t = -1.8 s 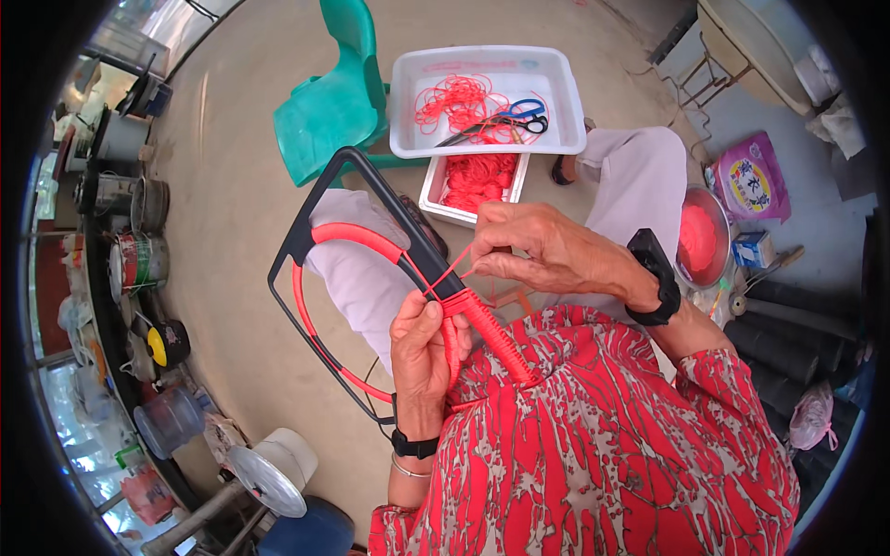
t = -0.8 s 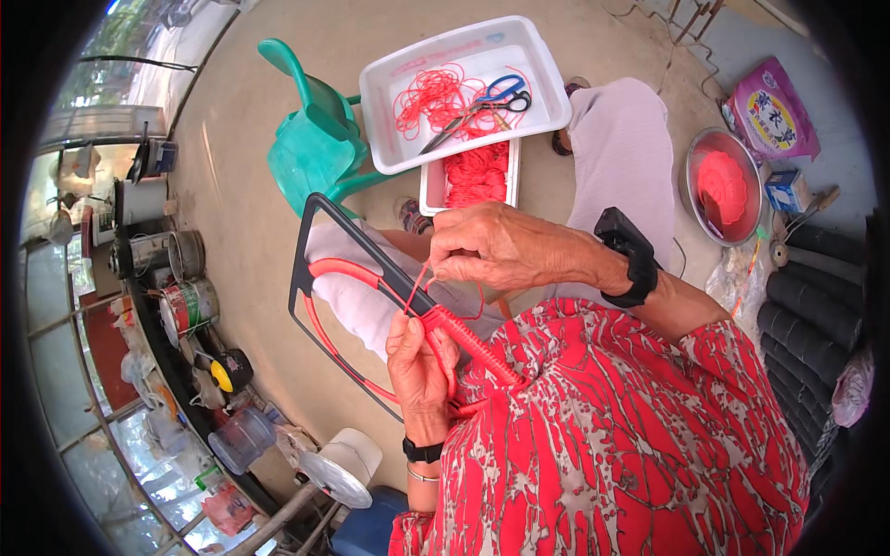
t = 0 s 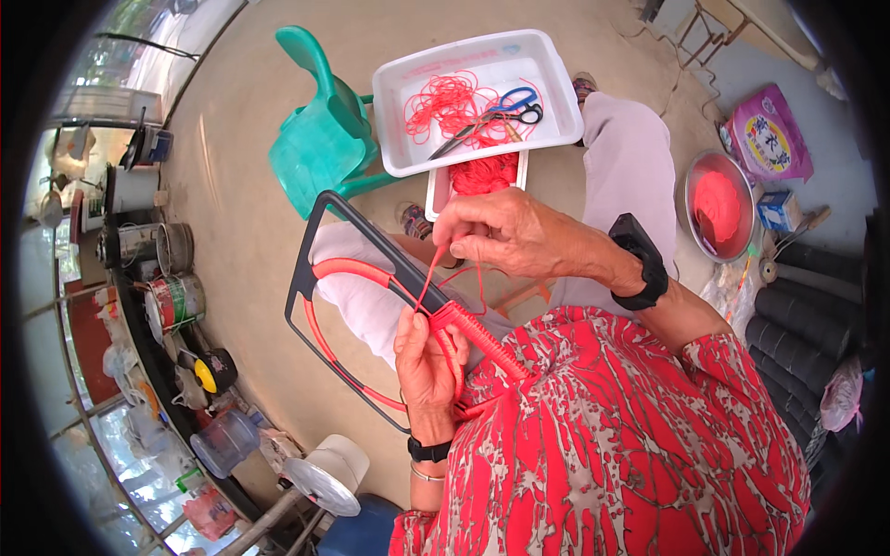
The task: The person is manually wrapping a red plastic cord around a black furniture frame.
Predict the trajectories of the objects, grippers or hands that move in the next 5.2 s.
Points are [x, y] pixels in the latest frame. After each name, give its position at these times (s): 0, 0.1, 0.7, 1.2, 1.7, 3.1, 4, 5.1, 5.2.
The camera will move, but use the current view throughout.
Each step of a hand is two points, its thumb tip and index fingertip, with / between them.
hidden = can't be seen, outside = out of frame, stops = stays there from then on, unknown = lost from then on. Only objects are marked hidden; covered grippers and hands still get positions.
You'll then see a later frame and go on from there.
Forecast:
black furniture frame with red-wrapped ring: [402, 288] [403, 286] [408, 286] [410, 285] [406, 284] [420, 273] [427, 291] [407, 281] [406, 282]
red plastic cord: [430, 277] [437, 280] [503, 208] [494, 305] [394, 312] [561, 212] [599, 237] [430, 320] [431, 321]
left hand: [412, 315]/[421, 298] [410, 315]/[422, 299] [414, 314]/[423, 303] [410, 307]/[428, 298] [408, 324]/[425, 315] [409, 290]/[442, 279] [444, 322]/[455, 308] [414, 322]/[417, 304] [412, 323]/[415, 306]
right hand: [459, 254]/[453, 248] [465, 253]/[460, 242] [509, 118]/[502, 128] [467, 285]/[466, 290] [457, 342]/[428, 357] [654, 100]/[651, 109] [735, 113]/[724, 115] [421, 301]/[434, 291] [419, 298]/[431, 288]

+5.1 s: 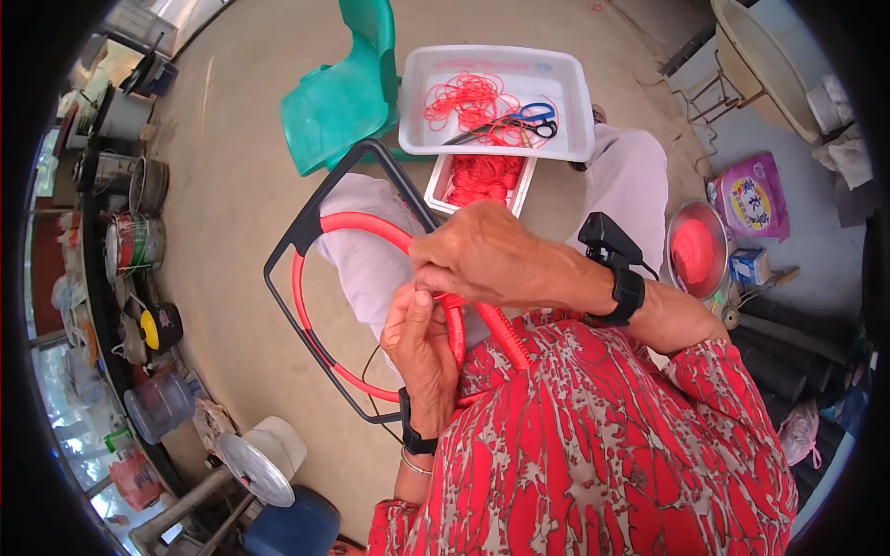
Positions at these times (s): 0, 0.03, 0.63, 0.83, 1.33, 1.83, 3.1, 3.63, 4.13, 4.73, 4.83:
black furniture frame with red-wrapped ring: [416, 250] [414, 251] [421, 259] [422, 258] [420, 255] [430, 249] [433, 261] [441, 260] [443, 261] stops
red plastic cord: [435, 295] [436, 296] [437, 257] [437, 259] [565, 194] [540, 240] [487, 288] [505, 235] [484, 253] stops
left hand: [416, 295]/[420, 277] [412, 296]/[417, 279] [436, 281]/[449, 276] [447, 283]/[459, 277] [402, 276]/[432, 266] [419, 266]/[447, 267] [428, 290]/[450, 296] [446, 294]/[454, 301] [443, 296]/[457, 308] [453, 306]/[474, 318] [454, 307]/[476, 318]
right hand: [432, 270]/[449, 262] [432, 267]/[447, 258] [466, 263]/[451, 261] [449, 270]/[440, 268] [703, 158]/[689, 158] [604, 195]/[592, 185] [514, 242]/[532, 280] [515, 229]/[517, 256] [481, 291]/[498, 300] [479, 300]/[501, 307] [481, 304]/[505, 307]

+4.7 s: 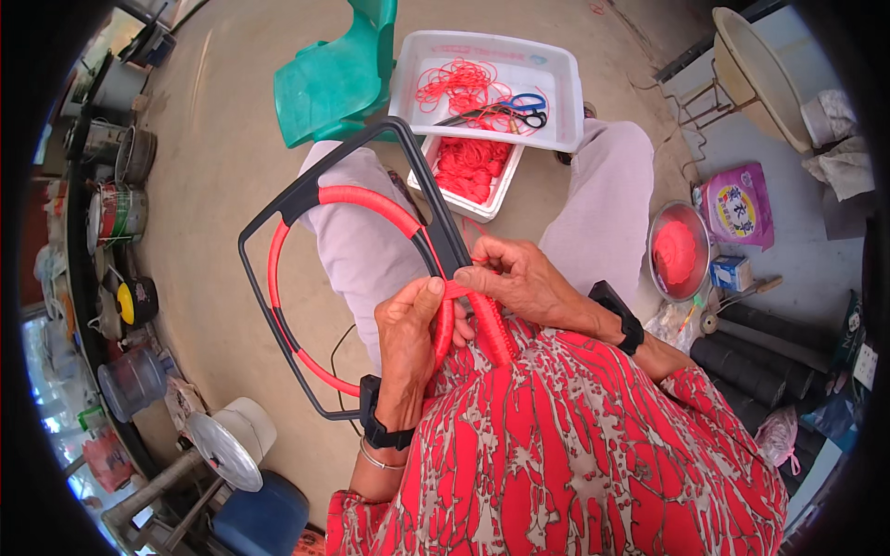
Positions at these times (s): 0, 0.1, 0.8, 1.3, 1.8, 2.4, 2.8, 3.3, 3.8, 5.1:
black furniture frame with red-wrapped ring: [427, 239] [428, 238] [427, 239] [427, 235] [426, 239] [423, 237] [425, 238] [421, 238] [423, 240] [404, 237]
red plastic cord: [466, 236] [469, 232] [467, 245] [468, 275] [466, 229] [483, 223] [471, 232] [507, 237] [520, 247] [563, 259]
left hand: [435, 279]/[456, 294] [436, 280]/[458, 294] [431, 277]/[456, 288] [433, 277]/[451, 291] [432, 276]/[456, 292] [430, 278]/[453, 297] [430, 278]/[456, 299] [426, 278]/[451, 297] [424, 280]/[446, 295] [409, 280]/[424, 283]
right hand: [463, 273]/[485, 283] [464, 278]/[488, 285] [453, 276]/[454, 289] [464, 260]/[479, 279] [470, 271]/[490, 280] [481, 249]/[483, 268] [473, 272]/[495, 283] [541, 206]/[524, 219] [542, 268]/[541, 302] [679, 247]/[677, 249]

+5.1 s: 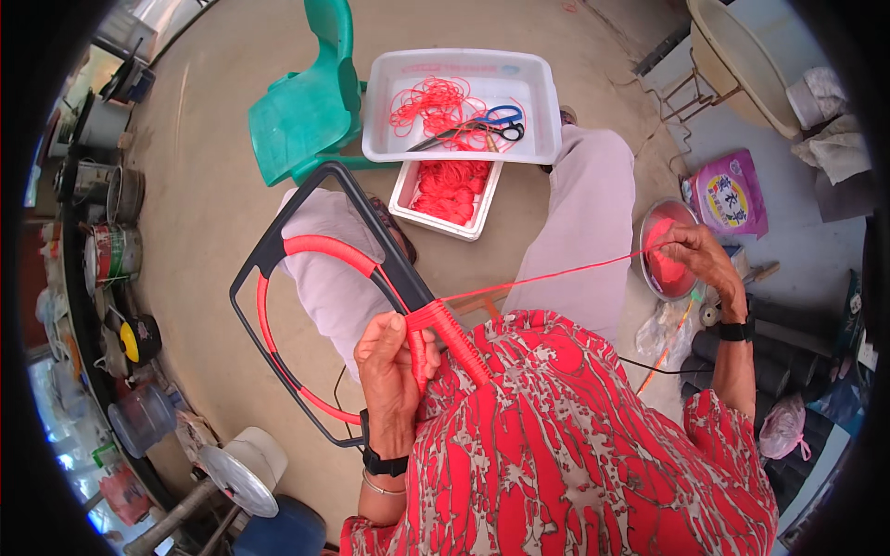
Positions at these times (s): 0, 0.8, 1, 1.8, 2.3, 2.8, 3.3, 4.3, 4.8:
black furniture frame with red-wrapped ring: [384, 277] [397, 270] [398, 270] [405, 267] [399, 251] [408, 258] [400, 265] [407, 270] [394, 272]
red plastic cord: [549, 275] [503, 227] [468, 256] [389, 313] [397, 312] [382, 318] [464, 285] [560, 259] [553, 249]
left hand: [392, 318]/[408, 319] [402, 313]/[417, 316] [405, 312]/[418, 313] [412, 311]/[416, 295] [412, 310]/[419, 303] [416, 307]/[429, 311] [410, 309]/[409, 293] [411, 314]/[417, 321] [424, 302]/[441, 306]
right hand: [667, 252]/[665, 254] [573, 109]/[545, 99] [505, 160]/[490, 153] [428, 298]/[408, 302] [446, 288]/[403, 274] [410, 316]/[358, 294] [520, 273]/[479, 202] [666, 182]/[658, 137] [662, 168]/[650, 130]

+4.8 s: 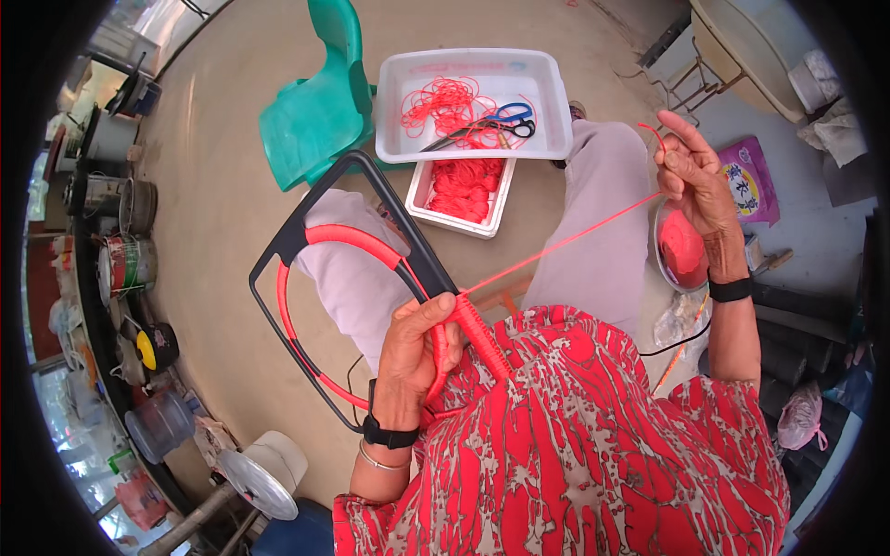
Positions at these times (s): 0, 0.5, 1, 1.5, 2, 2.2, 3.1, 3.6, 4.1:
black furniture frame with red-wrapped ring: [410, 270] [411, 264] [414, 263] [421, 265] stops
red plastic cord: [567, 242] [577, 242] [564, 246] [558, 242] [501, 265] [488, 296] [479, 243] [489, 268] [515, 261]
left hand: [441, 298]/[457, 301] [465, 286]/[465, 284] [451, 295]/[455, 302] [430, 308]/[442, 306] [431, 305]/[439, 299] [431, 303]/[438, 288] [430, 304]/[437, 300] [429, 305]/[435, 301] [431, 302]/[433, 293]
right hand: [671, 157]/[658, 119] [685, 160]/[672, 124] [657, 164]/[645, 133] [625, 159]/[618, 132] [479, 232]/[462, 204] [441, 282]/[424, 255] [508, 224]/[486, 219] [481, 255]/[444, 209] [549, 170]/[515, 166]

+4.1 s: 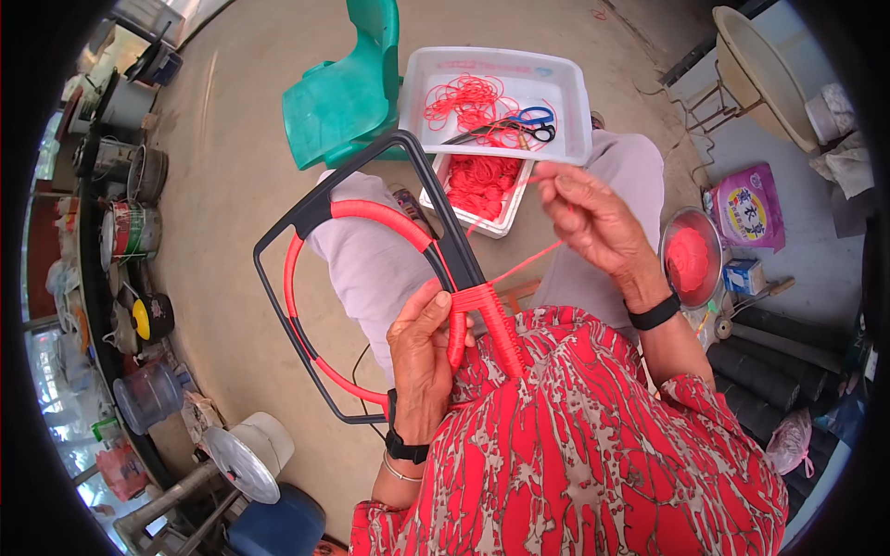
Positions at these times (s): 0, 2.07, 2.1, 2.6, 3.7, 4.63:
red plastic cord: [528, 260] [459, 261] [458, 260] [467, 250] [491, 278] [468, 303]
left hand: [441, 294]/[444, 285] [448, 289]/[466, 277] [448, 289]/[465, 277] [443, 292]/[464, 289] [445, 292]/[455, 280] [445, 287]/[459, 279]
right hand: [570, 174]/[537, 168] [462, 284]/[453, 290] [465, 280]/[457, 287] [501, 259]/[484, 242] [573, 280]/[555, 298] [506, 275]/[510, 311]

